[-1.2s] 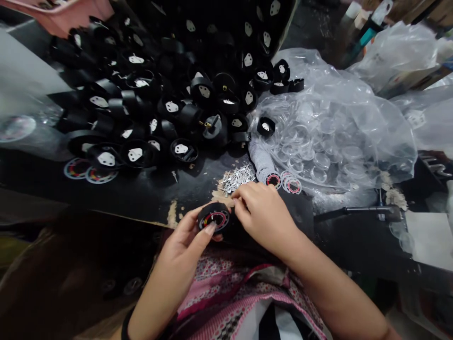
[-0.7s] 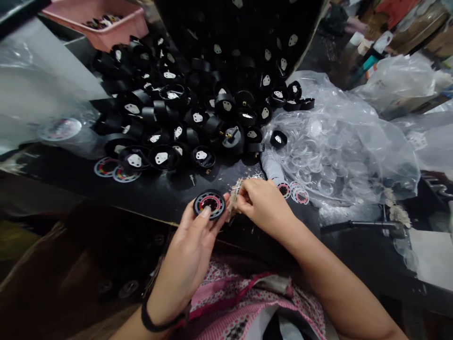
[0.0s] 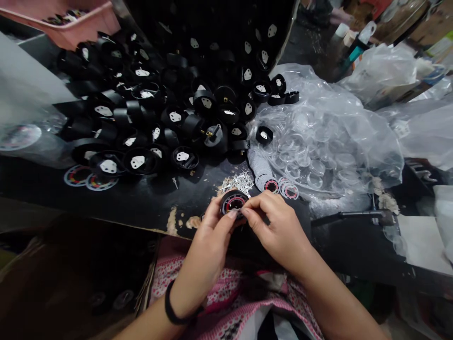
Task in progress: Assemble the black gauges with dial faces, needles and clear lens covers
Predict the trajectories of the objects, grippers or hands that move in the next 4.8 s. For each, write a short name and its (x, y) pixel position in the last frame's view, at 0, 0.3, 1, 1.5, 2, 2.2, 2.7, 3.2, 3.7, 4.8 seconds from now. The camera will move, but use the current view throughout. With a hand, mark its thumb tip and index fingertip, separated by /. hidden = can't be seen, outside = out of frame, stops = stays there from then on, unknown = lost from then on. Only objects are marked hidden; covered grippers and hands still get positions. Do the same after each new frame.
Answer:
black gauge with dial face: (234, 204) (243, 206) (260, 213) (274, 218) (274, 218) (270, 219) (270, 221) (266, 215) (260, 209) (269, 228)
small metal hammer: (357, 214) (357, 214) (357, 214) (303, 217) (309, 227) (331, 221) (366, 212) (363, 216) stops
white gauge needle: (239, 211) (246, 213) (261, 216) (272, 218) (273, 217) (272, 218) (269, 220) (265, 215) (261, 210) hidden
clear lens cover: hidden hidden hidden hidden hidden hidden hidden hidden (310, 184) (268, 231)
left hand: (232, 204)/(230, 192) (246, 212)/(242, 199) unknown
right hand: (245, 208)/(245, 216) (252, 210)/(254, 219) (264, 221)/(282, 237) (331, 208)/(333, 211) (294, 239)/(295, 260) (283, 222)/(277, 234) (377, 207)/(367, 202) (274, 217)/(272, 221) (300, 186)/(303, 188) (275, 198)/(274, 218)

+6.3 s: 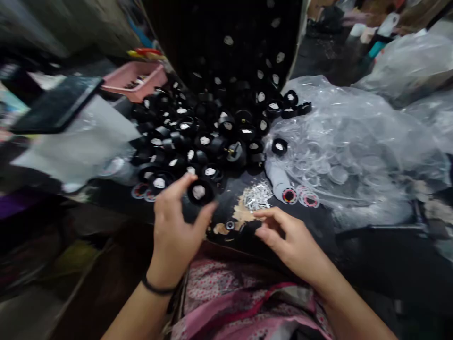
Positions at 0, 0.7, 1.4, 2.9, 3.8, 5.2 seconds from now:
black gauge housing: (200, 193) (256, 225) (265, 215) (242, 235) (238, 211) (267, 225)
printed dial face: hidden (286, 192) (268, 215) (243, 238) (238, 211) (268, 226)
white gauge needle: hidden hidden hidden hidden (261, 211) (268, 228)
left hand: (212, 208)/(195, 178) (247, 219)/(255, 211) (261, 214)/(265, 204) (247, 237)/(245, 222) (236, 210)/(243, 206) (267, 224)/(266, 212)
right hand: (254, 228)/(252, 224) (291, 189)/(290, 191) (271, 210)/(275, 216) (255, 227)/(252, 223) (261, 215)/(265, 222) (295, 226)/(308, 239)

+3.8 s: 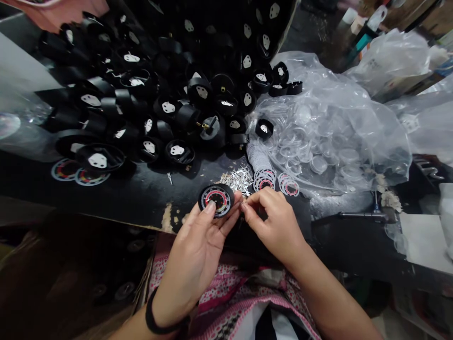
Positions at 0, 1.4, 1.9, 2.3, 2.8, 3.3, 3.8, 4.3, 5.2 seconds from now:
black gauge housing: (216, 200) (250, 215) (284, 219) (282, 221) (284, 219) (279, 208) (273, 210) (269, 216) (268, 209)
small metal hammer: (357, 214) (357, 214) (316, 217) (319, 215) (323, 213) (359, 213) stops
printed dial face: (216, 200) (250, 217) (284, 219) (282, 221) (284, 219) (279, 208) (273, 210) (270, 218) (268, 209)
white gauge needle: (243, 200) (250, 218) (283, 218) (282, 222) (283, 218) (278, 208) (274, 213) (270, 218) (268, 208)
left hand: (213, 198)/(223, 195) (250, 214)/(249, 201) (277, 213)/(286, 216) (279, 214)/(286, 216) (277, 213)/(285, 215) (274, 202)/(277, 200) (275, 207)/(273, 210) (274, 211)/(269, 208) (263, 204)/(271, 206)
right hand: (243, 205)/(247, 213) (281, 218)/(293, 231) (350, 209)/(353, 213) (326, 220)/(320, 246) (364, 208)/(363, 212) (335, 209)/(326, 206) (277, 209)/(275, 215) (289, 169)/(294, 161) (296, 167)/(298, 158)

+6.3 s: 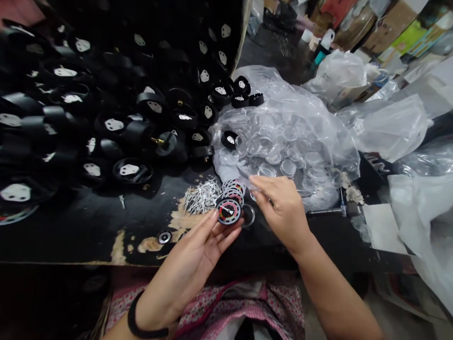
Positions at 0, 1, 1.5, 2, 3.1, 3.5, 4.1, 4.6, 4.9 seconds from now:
black gauge housing: (229, 212) (213, 268) hidden hidden hidden hidden hidden hidden hidden
black gauge housing: (132, 171) (132, 171) (132, 171) (132, 171) (205, 239) (201, 231) (203, 233) (208, 225) (217, 226)
printed dial face: hidden hidden hidden hidden (232, 202) (240, 197) (243, 206) (241, 219) (221, 229)
clear lens cover: (255, 193) (214, 275) hidden hidden hidden hidden hidden hidden hidden
left hand: (220, 207)/(230, 205) (199, 279)/(206, 248) (103, 239)/(96, 206) (156, 190)/(128, 161) (205, 229)/(213, 224) (201, 222)/(211, 220) (203, 225)/(213, 221) (197, 219)/(214, 216) (211, 231)/(216, 212)
right hand: (250, 194)/(244, 183) (237, 222)/(238, 238) (242, 217)/(248, 202) (241, 229)/(243, 208) (234, 209)/(237, 191) (241, 196)/(240, 198) (245, 201)/(242, 197) (240, 210)/(237, 208) (225, 218)/(228, 219)

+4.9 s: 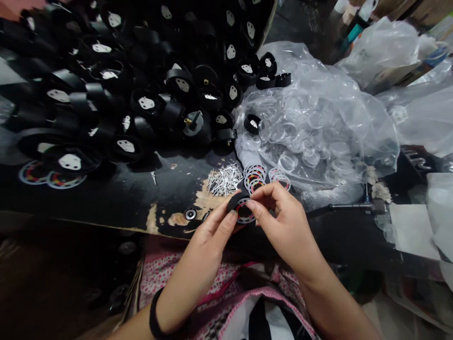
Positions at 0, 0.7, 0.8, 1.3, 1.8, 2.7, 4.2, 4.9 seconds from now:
black gauge housing: (241, 207) (244, 210) (245, 211) (222, 222) (197, 211) (225, 190) (262, 212) (265, 210)
small metal hammer: (348, 206) (348, 206) (348, 206) (348, 206) (348, 206) (348, 206) (328, 203) (315, 199)
printed dial face: (245, 211) (247, 212) (248, 213) (224, 226) (198, 211) (227, 194) (261, 212) (265, 210)
white gauge needle: hidden hidden hidden hidden hidden (229, 197) (260, 211) (264, 209)
left hand: (234, 211)/(238, 194) (235, 213)/(241, 198) (236, 214)/(242, 199) (224, 224)/(227, 211) (197, 205)/(200, 201) (230, 196)/(229, 183) (251, 211)/(261, 210) (261, 205)/(270, 204)
right hand: (249, 200)/(251, 201) (250, 202)/(258, 203) (250, 201)/(258, 203) (238, 212)/(235, 210) (230, 189)/(232, 192) (235, 196)/(236, 205) (337, 193)/(338, 194) unknown

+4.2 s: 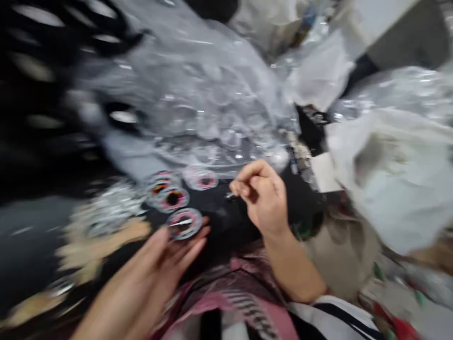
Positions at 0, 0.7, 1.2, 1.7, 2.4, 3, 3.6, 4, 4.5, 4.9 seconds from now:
black gauge housing: (185, 224) (174, 228) (175, 225) (170, 225) (142, 229) (154, 228) (149, 224) (122, 263) hidden hidden
black gauge housing: outside outside outside outside outside outside outside outside outside (103, 268)
small metal hammer: (232, 195) (187, 210) (92, 243) (259, 168) (238, 178) stops
printed dial face: (185, 224) (174, 228) (175, 225) (170, 225) (142, 230) (156, 229) (150, 230) hidden hidden hidden
white gauge needle: (183, 223) (172, 227) (173, 223) (169, 226) (162, 227) (156, 228) hidden hidden hidden hidden
clear lens cover: hidden (199, 152) (199, 152) (199, 152) (200, 153) (200, 154) (152, 231) (128, 268) hidden hidden
left hand: (167, 231)/(185, 222) (166, 224)/(181, 216) (168, 225)/(184, 214) (150, 226)/(172, 217) (133, 232)/(145, 221) (136, 224)/(159, 213) (155, 225)/(157, 201) (130, 275)/(137, 244) unknown

